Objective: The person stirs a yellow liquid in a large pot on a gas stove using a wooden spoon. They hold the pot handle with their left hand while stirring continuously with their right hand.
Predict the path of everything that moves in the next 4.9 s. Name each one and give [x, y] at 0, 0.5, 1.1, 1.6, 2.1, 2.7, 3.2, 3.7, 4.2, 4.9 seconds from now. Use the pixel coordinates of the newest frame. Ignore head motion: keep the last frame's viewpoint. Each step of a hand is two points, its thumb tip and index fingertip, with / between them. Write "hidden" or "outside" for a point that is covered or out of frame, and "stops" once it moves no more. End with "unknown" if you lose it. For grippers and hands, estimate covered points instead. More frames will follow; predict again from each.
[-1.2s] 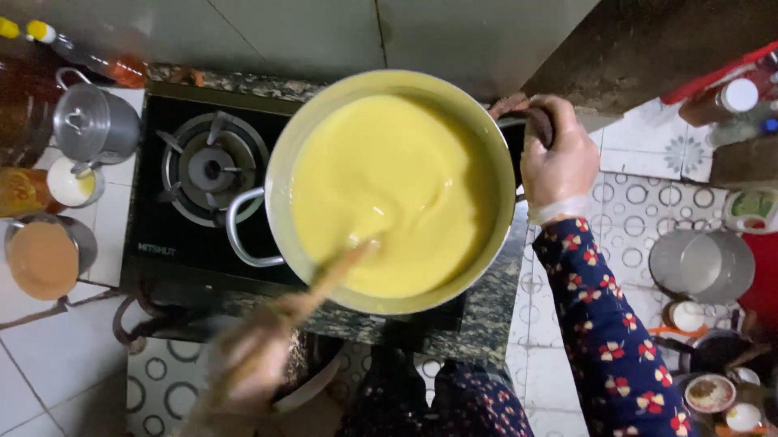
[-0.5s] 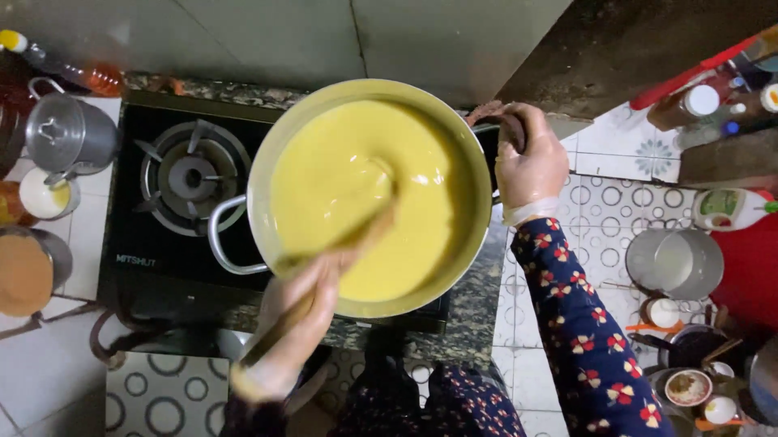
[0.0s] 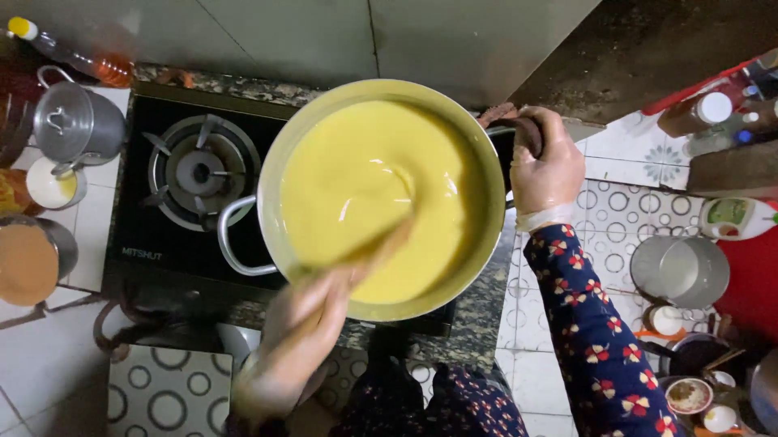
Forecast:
wooden spoon: [334, 289] [311, 311] [263, 299] [269, 277] [292, 259] [333, 289] [315, 320] [303, 321] [356, 285] [332, 225]
left hand: [348, 284]/[374, 251] [300, 313]/[306, 308] [278, 279]/[295, 274] [286, 266]/[298, 261] [282, 252]/[339, 216] [333, 288]/[366, 280] [319, 332]/[344, 343] [307, 308]/[293, 332] [374, 261]/[399, 266] [350, 221]/[364, 211]
right hand: [529, 152]/[526, 116] [531, 140]/[528, 111] [528, 123]/[528, 115] [529, 126]/[525, 107] [531, 117]/[528, 105] [534, 118]/[528, 107] stops

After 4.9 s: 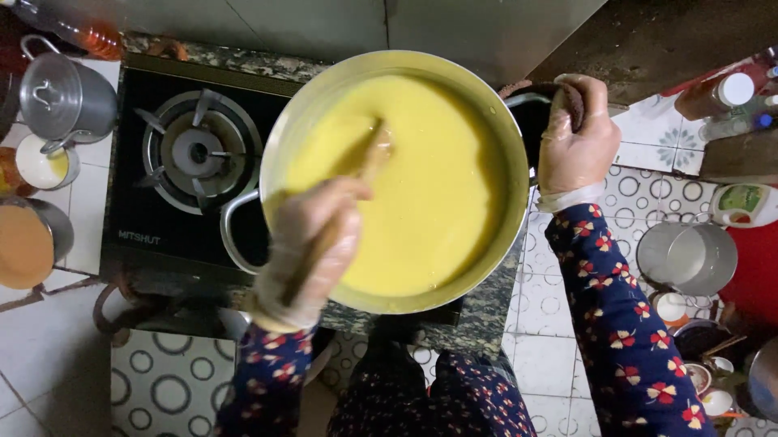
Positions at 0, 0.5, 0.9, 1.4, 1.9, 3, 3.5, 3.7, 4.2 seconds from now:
wooden spoon: [338, 215] [304, 324] [340, 283] [343, 280] [349, 266] [316, 224] [259, 310] [340, 234] [313, 239]
left hand: [359, 213]/[373, 200] [302, 330]/[334, 311] [351, 265]/[367, 262] [342, 249]/[339, 243] [345, 260]/[362, 265] [332, 221]/[355, 216] [299, 281]/[315, 290] [344, 234]/[358, 249] [328, 234]/[347, 242]

